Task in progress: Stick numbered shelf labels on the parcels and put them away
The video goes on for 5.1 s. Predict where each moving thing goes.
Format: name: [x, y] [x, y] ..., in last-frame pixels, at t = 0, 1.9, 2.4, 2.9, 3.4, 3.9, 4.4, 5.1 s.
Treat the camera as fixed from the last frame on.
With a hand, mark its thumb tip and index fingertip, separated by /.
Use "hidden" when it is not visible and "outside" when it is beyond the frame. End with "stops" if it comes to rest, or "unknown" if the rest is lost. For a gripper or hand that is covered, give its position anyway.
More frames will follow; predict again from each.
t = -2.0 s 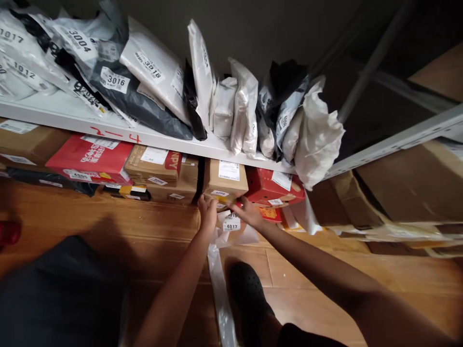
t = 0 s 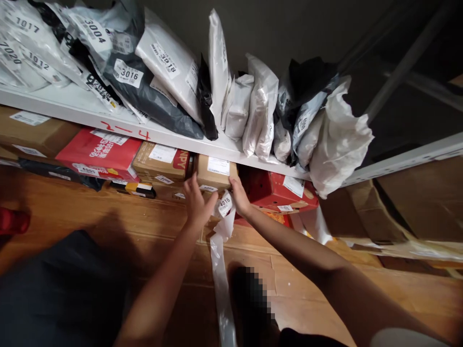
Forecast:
strip of numbered labels: hidden [261, 244] outside hidden hidden hidden hidden hidden
small brown cardboard box with white label: [216, 173] [200, 163] [200, 163] [200, 163] hidden hidden hidden hidden
left hand: [212, 193]/[196, 172] [250, 230]/[245, 225] unknown

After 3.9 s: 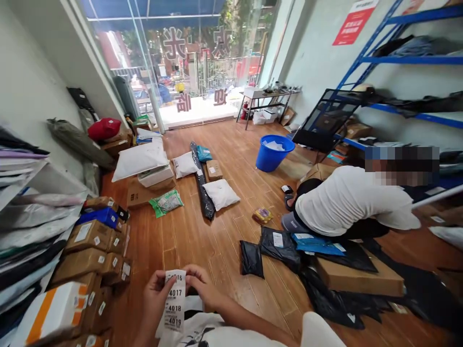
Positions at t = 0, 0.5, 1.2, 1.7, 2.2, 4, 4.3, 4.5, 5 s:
strip of numbered labels: [174, 300] [238, 188] [248, 128] [253, 114] [234, 118] [210, 150] stops
left hand: [178, 276]/[173, 278] [245, 178]/[243, 180] [250, 122]/[246, 126] [251, 111]/[248, 116] [231, 115]/[230, 120] unknown
right hand: [183, 278]/[181, 276] [247, 180]/[245, 184] [251, 121]/[250, 125] [252, 110]/[250, 114] [231, 115]/[231, 118] [209, 149]/[209, 152] [208, 149]/[208, 152] [204, 152]/[201, 154] [205, 152]/[206, 154]

